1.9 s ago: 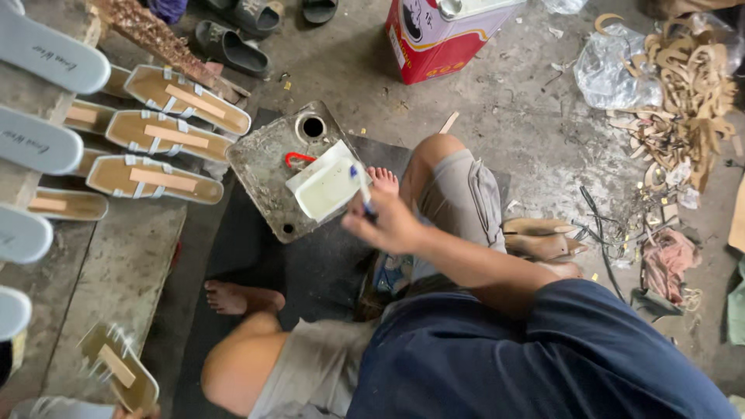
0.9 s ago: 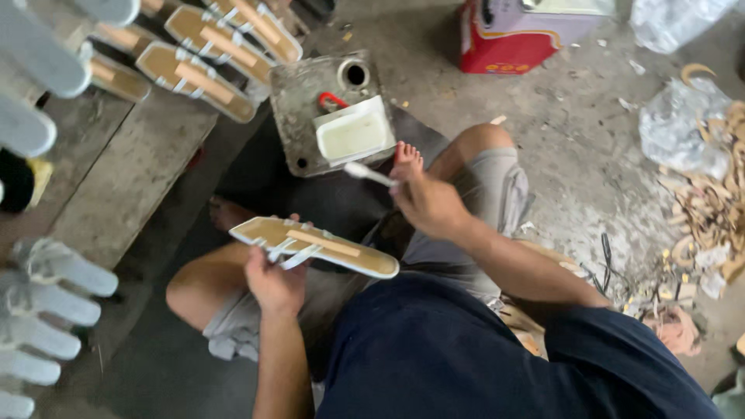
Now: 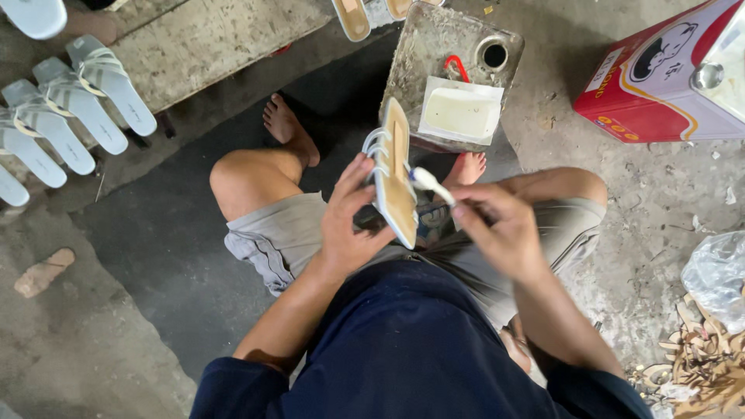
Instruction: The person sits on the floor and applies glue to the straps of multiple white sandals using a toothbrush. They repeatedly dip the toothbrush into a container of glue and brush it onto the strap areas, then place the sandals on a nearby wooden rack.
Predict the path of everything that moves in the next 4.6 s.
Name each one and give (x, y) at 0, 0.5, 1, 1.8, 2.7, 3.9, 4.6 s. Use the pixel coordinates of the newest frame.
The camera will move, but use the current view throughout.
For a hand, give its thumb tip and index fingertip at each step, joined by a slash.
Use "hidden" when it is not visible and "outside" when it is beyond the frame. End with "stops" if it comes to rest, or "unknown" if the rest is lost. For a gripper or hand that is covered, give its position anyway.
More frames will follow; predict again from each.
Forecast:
white and blue toothbrush: (440, 192) (433, 199) (432, 210) (433, 213) (438, 223) (431, 215) (485, 129)
white strappy sandal with tan underside: (396, 172) (400, 177) (409, 190) (407, 204) (409, 245) (395, 244) (388, 247)
left hand: (403, 222)/(372, 186) (413, 225)/(389, 196) (413, 238)/(388, 198) (411, 257)/(380, 177) (378, 255)/(385, 167) (355, 212)/(377, 155) (335, 212)/(374, 177)
right hand: (458, 210)/(455, 191) (446, 209)/(445, 197) (442, 217)/(440, 208) (445, 219)/(446, 209) (451, 214)/(450, 209) (445, 208)/(445, 205) (469, 136)/(468, 127)

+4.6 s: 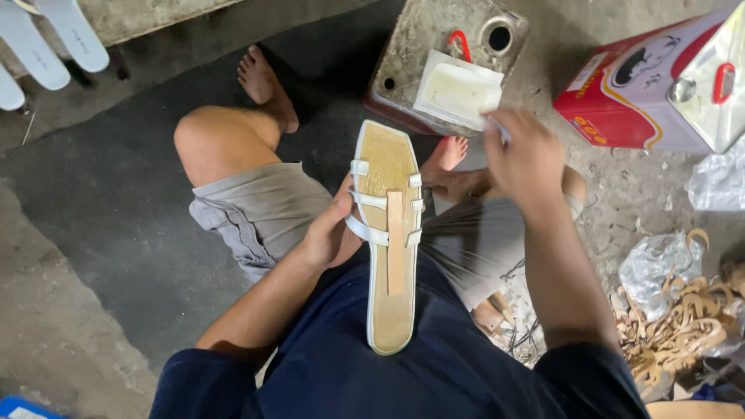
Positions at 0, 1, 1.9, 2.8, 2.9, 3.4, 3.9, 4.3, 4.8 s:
white and blue toothbrush: (501, 130) (434, 193) (438, 212) (440, 225) (442, 234) (446, 224) (433, 246) (463, 101) (469, 153)
white strappy sandal with tan underside: (390, 236) (417, 229) (412, 240) (408, 209) (404, 205) (411, 211) (388, 189) (384, 210) (367, 146)
left hand: (341, 192)/(384, 161) (388, 189)/(393, 146) (399, 250)/(400, 153) (391, 212)/(369, 126) (389, 208)/(365, 123) (397, 217)/(377, 125) (363, 186)/(351, 119) (356, 177)/(387, 154) (337, 134)/(360, 114)
right hand: (484, 134)/(484, 125) (448, 199)/(452, 190) (455, 211)/(459, 206) (452, 223)/(458, 217) (455, 229)/(460, 223) (464, 223)/(467, 217) (444, 238)/(443, 227) (470, 105)/(474, 103) (482, 159)/(481, 150)

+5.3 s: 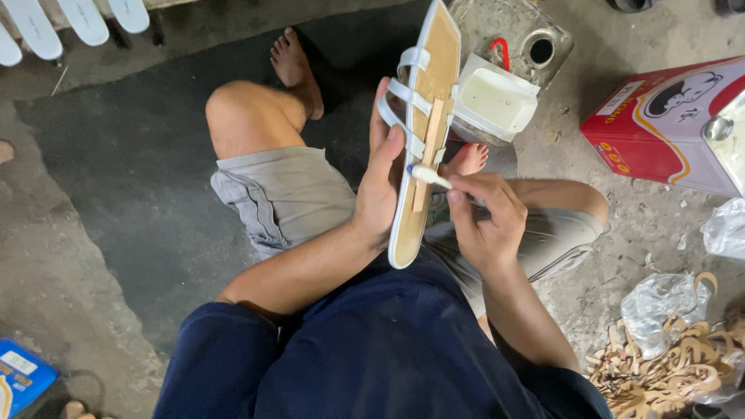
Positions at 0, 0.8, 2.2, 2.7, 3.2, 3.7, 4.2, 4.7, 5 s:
white and blue toothbrush: (442, 182) (427, 262) (475, 192) (449, 217) (451, 223) (477, 179) (477, 197) (465, 217) (457, 218)
white strappy sandal with tan underside: (424, 134) (407, 115) (420, 162) (425, 158) (426, 160) (452, 193) (448, 199) (439, 189) (435, 187)
left hand: (393, 131)/(392, 83) (367, 100)/(372, 66) (423, 177)/(405, 160) (424, 171)/(421, 157) (426, 185)/(421, 139) (436, 257)/(448, 163) (428, 268)/(446, 150) (415, 245)/(436, 152) (413, 229)/(429, 150)
right hand: (454, 188)/(457, 180) (422, 224)/(451, 216) (495, 204)/(492, 191) (461, 228)/(458, 218) (460, 229)/(461, 218) (488, 194)/(487, 182) (487, 206)/(488, 196) (479, 218)/(478, 215) (469, 219)/(470, 213)

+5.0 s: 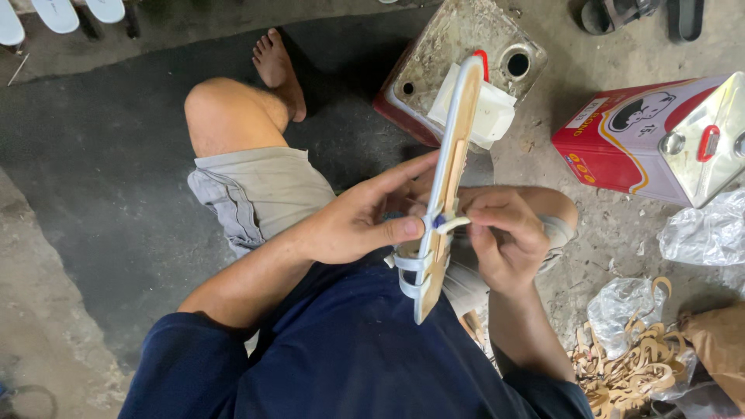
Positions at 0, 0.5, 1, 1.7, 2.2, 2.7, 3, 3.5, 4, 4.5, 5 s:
white and blue toothbrush: (461, 221) (464, 215) (457, 242) (523, 135) (459, 199) (460, 213) (455, 233) (464, 179) (520, 107) (461, 68) (660, 154)
white strappy sandal with tan underside: (446, 190) (444, 191) (440, 184) (393, 141) (447, 164) (440, 170) (441, 162) (446, 175) (429, 190) (456, 176) outside
left hand: (424, 230)/(439, 153) (420, 224)/(443, 150) (416, 216)/(437, 144) (379, 171)/(385, 162) (418, 227)/(423, 209) (416, 226)/(423, 208) (414, 216)/(422, 199) (414, 222)/(422, 208) (430, 196)/(444, 186) (422, 156)/(447, 116) outside
right hand: (472, 222)/(474, 216) (476, 218)/(480, 214) (479, 236)/(479, 231) (517, 145)/(522, 138) (467, 213)/(471, 202) (471, 217)/(473, 208) (465, 228)/(469, 223) (474, 185)/(468, 186) (489, 152)/(469, 142) (462, 133)/(451, 113) (636, 137)/(635, 142)

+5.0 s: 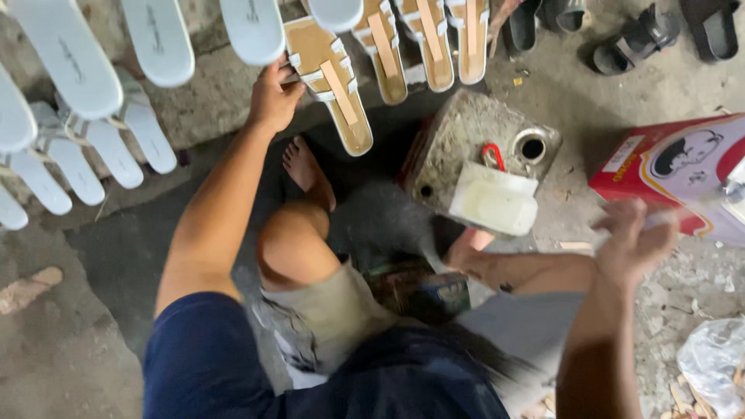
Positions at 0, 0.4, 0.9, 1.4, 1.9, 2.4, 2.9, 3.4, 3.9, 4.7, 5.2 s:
white and blue toothbrush: (663, 218) (696, 232) hidden hidden hidden outside (582, 259) (554, 215) (623, 224) (594, 264) (473, 329)
white strappy sandal with tan underside: (329, 84) (354, 90) (373, 57) stops
white strappy sandal with tan underside and dark toe patch: (145, 126) (145, 126) (145, 126) (145, 126) (145, 126) (145, 126) (145, 126) (145, 126) (136, 116) (134, 55) (429, 358)
grimy square metal can with red handle: (483, 157) (483, 157) (483, 157) (483, 157) (483, 157) (483, 157) (498, 189) (470, 175) (467, 160) stops
white plastic glue tray: (495, 200) (495, 200) (495, 200) (495, 200) (495, 200) (495, 200) (510, 228) (485, 213) (470, 217) stops
left hand: (306, 82)/(295, 53) (320, 66)/(306, 41) (286, 149)/(271, 136) (312, 163)/(299, 161) (273, 185)/(268, 185) (268, 204)/(255, 181) (442, 191)/(433, 163) (399, 206)/(410, 180) (212, 141)/(184, 131) (175, 97)/(162, 89) (425, 356)/(417, 316)
right hand: (633, 201)/(635, 205) (652, 220)/(650, 231) (664, 306)/(655, 310) (647, 334)/(642, 339) (643, 348)/(641, 354) (673, 258)/(677, 256) (581, 230)/(553, 240) (545, 193)/(530, 210) (584, 208)/(587, 218) (565, 270)/(574, 245) (435, 342)/(438, 316)

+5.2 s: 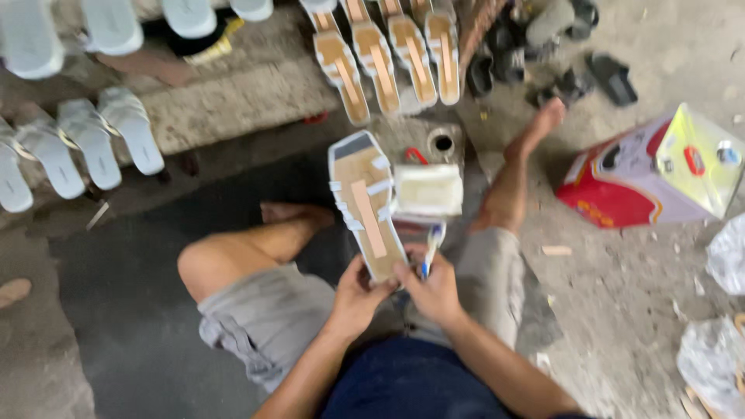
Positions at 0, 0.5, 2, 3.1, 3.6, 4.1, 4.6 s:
white and blue toothbrush: (432, 250) (468, 226) (468, 230) (484, 241) (486, 240) (488, 237) (486, 232)
white strappy sandal with tan underside and dark toe patch: (368, 209) (422, 231) (451, 194) (458, 197) (478, 209) (480, 213) (487, 224)
left hand: (393, 277)/(384, 247) (382, 223)/(385, 189) (461, 247)/(446, 222) (469, 254)/(454, 220) (484, 268)/(457, 205) (482, 272)/(450, 199) (479, 264)/(453, 195)
right hand: (399, 264)/(402, 247) (473, 252)/(463, 240) (482, 241)/(480, 232) (489, 245)/(490, 234) (493, 239)/(495, 231) (496, 240)/(497, 229) (497, 230)/(500, 222)

